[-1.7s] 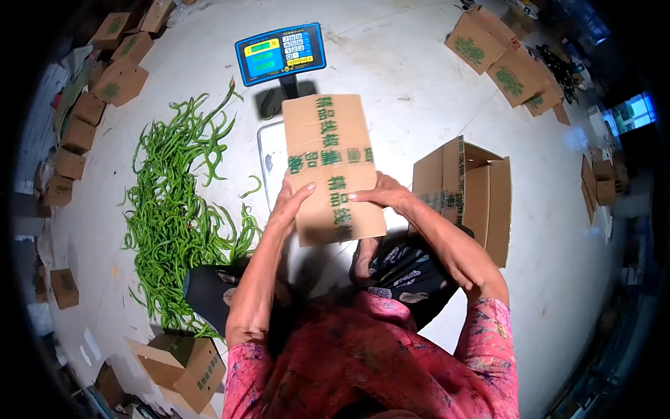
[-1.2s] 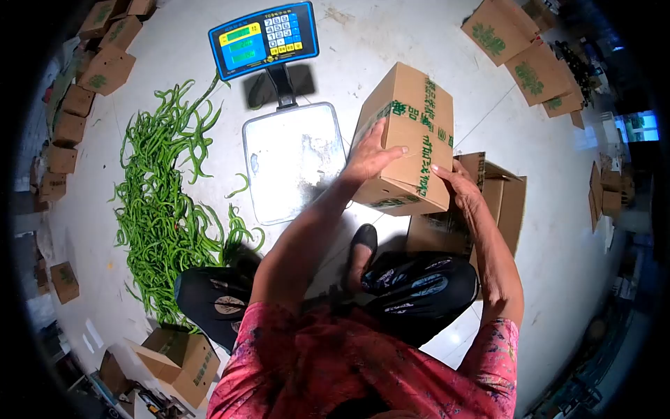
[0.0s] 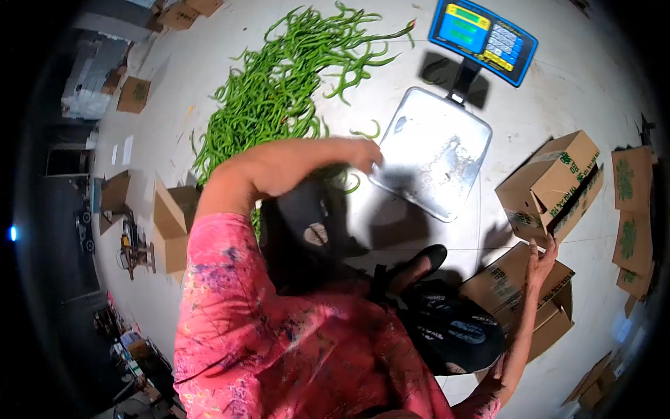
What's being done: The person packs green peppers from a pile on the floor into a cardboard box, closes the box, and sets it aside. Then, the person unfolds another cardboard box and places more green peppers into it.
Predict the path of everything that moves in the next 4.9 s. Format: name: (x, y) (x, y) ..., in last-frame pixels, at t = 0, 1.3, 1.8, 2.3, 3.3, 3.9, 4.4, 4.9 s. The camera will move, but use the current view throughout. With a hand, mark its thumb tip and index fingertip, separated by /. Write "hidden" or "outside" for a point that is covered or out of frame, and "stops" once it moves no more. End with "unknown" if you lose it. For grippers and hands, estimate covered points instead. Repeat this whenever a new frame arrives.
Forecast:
open cardboard box: (518, 304) (518, 304) (518, 304) (518, 304) (521, 316) (526, 309) (541, 319) (535, 311)
yellow tape dispenser with dark tape roll: hidden hidden hidden hidden (458, 319) (458, 319) (458, 319) (456, 295)
left hand: (370, 174)/(383, 170) (285, 236)/(280, 226) (280, 233)/(274, 227) (242, 228)/(241, 226) (387, 269)/(415, 250) (464, 319)/(486, 308) (506, 327)/(530, 336) (520, 322)/(524, 318)
right hand: (534, 241)/(549, 233) (421, 261)/(426, 237) (420, 250)/(424, 227) (438, 225)/(445, 201) (467, 359)/(475, 349) (506, 352)/(518, 346) (508, 338)/(520, 335) (435, 302)/(453, 306)

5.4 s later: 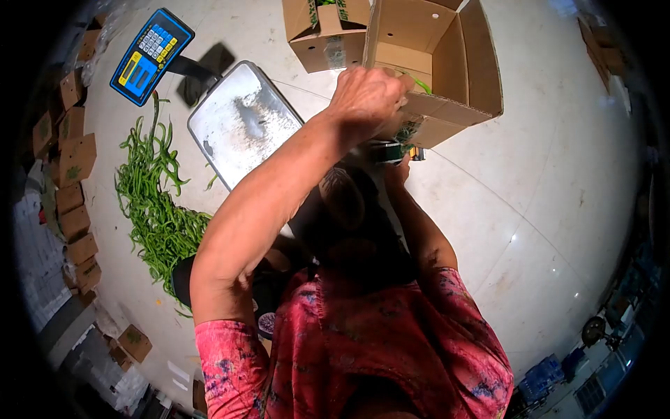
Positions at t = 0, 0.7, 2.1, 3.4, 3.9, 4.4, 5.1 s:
open cardboard box: (431, 68) (424, 78) (417, 88) (82, 241) (100, 160) (114, 153) (139, 97)
platform scale with blue display: (226, 103) (226, 103) (226, 103) (226, 103) (224, 106) (233, 104) (245, 102)
yellow tape dispenser with dark tape roll: (396, 153) (399, 179) (417, 225) hidden hidden hidden hidden
left hand: (403, 98)/(398, 91) (390, 108)/(388, 98) (346, 147)/(343, 120) (97, 253)/(90, 247) (108, 159)/(102, 156) (124, 147)/(119, 145) (145, 86)/(140, 86)
right hand: (385, 156)/(400, 153) (402, 183)/(401, 170) (463, 176)/(439, 172) (194, 176)/(196, 158) (242, 127)/(250, 96) (266, 114)/(277, 116) (286, 120)/(291, 124)

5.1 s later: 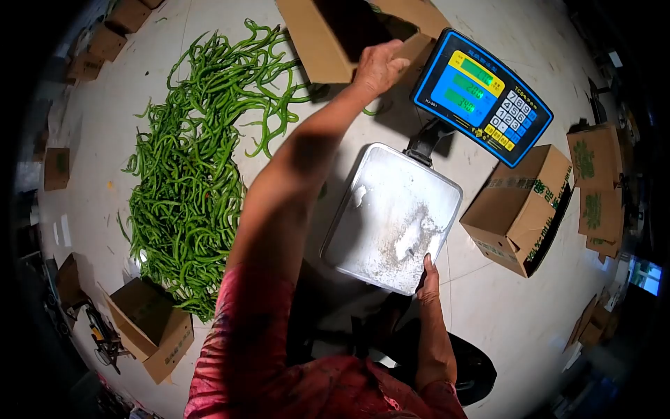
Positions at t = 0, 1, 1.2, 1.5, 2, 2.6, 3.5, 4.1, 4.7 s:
open cardboard box: (356, 34) (176, 160) (222, 43) (333, 21) (258, 23) (189, 140) (415, 244) (445, 224) (436, 233)
platform scale with blue display: (410, 186) (409, 188) (410, 187) (408, 183) (409, 185) (406, 181) (351, 203) stops
left hand: (405, 61)/(400, 48) (223, 239)/(224, 225) (256, 96)/(257, 84) (344, 49)/(346, 40) (281, 33)/(276, 25) (187, 205)/(182, 211) (373, 346)/(378, 339) (407, 331)/(419, 309) (402, 349)/(383, 285)
right hand: (428, 255)/(419, 251) (427, 253)/(418, 251) (428, 255)/(419, 250) (429, 252)/(418, 246) (430, 250)/(419, 245) (429, 245)/(417, 240) (520, 307)/(500, 257) (516, 269)/(529, 251) (497, 237)/(488, 231)

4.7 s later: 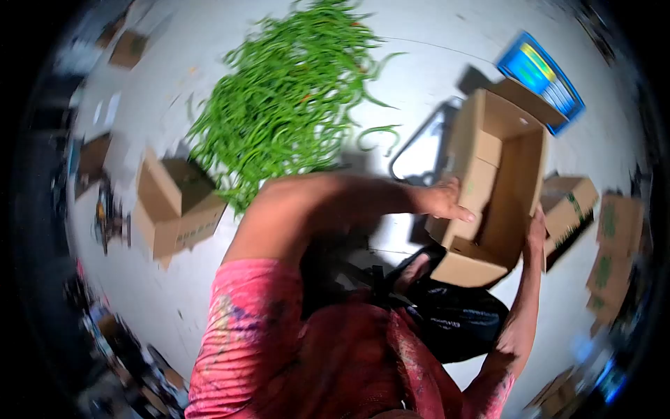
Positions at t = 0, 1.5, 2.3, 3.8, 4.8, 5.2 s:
bunch of green peppers: hidden hidden (268, 133) (231, 108) (413, 80) (463, 127)
left hand: (478, 221)/(462, 183) (273, 231)/(268, 224) (282, 145)/(273, 139) (208, 98)/(226, 78) (409, 72)/(431, 54) (479, 119)/(492, 112)
right hand: (537, 206)/(529, 205) (367, 257)/(370, 236) (374, 263)/(374, 251) (385, 260)/(388, 240) (479, 226)/(470, 233) (502, 224)/(505, 200)

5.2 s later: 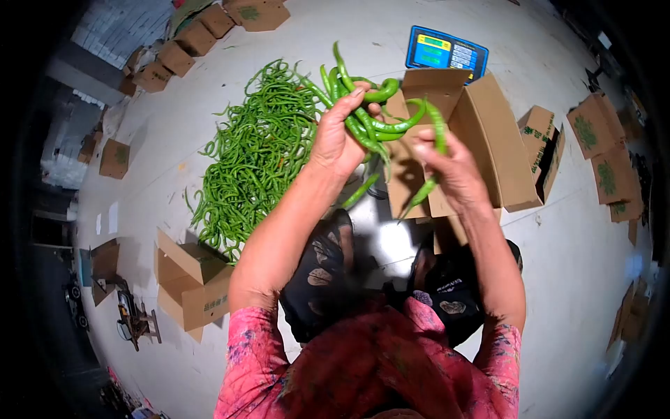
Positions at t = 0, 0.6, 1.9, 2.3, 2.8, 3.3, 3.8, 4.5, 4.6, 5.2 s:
bunch of green peppers: (361, 107) (419, 128) (440, 138) (468, 141) (474, 135) (409, 150) hidden hidden hidden hidden
left hand: (357, 93)/(366, 86) (433, 131)/(432, 129) (439, 120)/(445, 118) (423, 106)/(432, 112) (432, 115)/(436, 109) (333, 192)/(337, 187) (359, 204)/(359, 202) (304, 199)/(303, 188) (295, 195)/(290, 184) (271, 193)/(252, 191)
right hand: (419, 146)/(420, 136) (461, 129)/(463, 123) (440, 146)/(439, 123) (463, 138)/(459, 129) (462, 144)/(461, 139) (427, 160)/(433, 145) (386, 187)/(386, 169) (388, 202)/(380, 181) stops

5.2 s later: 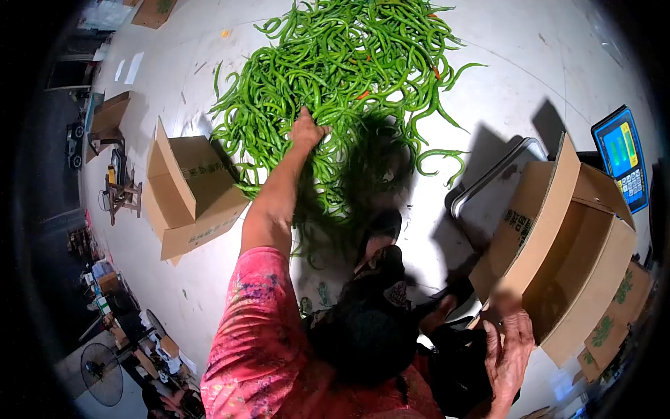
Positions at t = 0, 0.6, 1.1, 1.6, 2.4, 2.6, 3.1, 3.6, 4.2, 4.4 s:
bunch of green peppers: (312, 120) (329, 121) (311, 143) (286, 155) hidden hidden hidden hidden hidden hidden
small curved green pepper: hidden hidden hidden hidden hidden hidden hidden (310, 228) (282, 236) (277, 233)
left hand: (330, 130)/(305, 112) (339, 142)/(320, 122) (294, 160)/(298, 154) (280, 182)/(259, 149) (271, 215)/(274, 220) (270, 203)/(264, 210) (275, 216)/(276, 214) (318, 228)/(315, 230) (266, 231)/(274, 227) (263, 229)/(267, 225)
right hand: (490, 325)/(503, 298) (490, 324)/(502, 298) (488, 352)/(502, 332) (478, 341)/(487, 321) (481, 321)/(489, 302) (478, 320)/(485, 304) (477, 322)/(484, 306) (473, 332)/(480, 314) stops

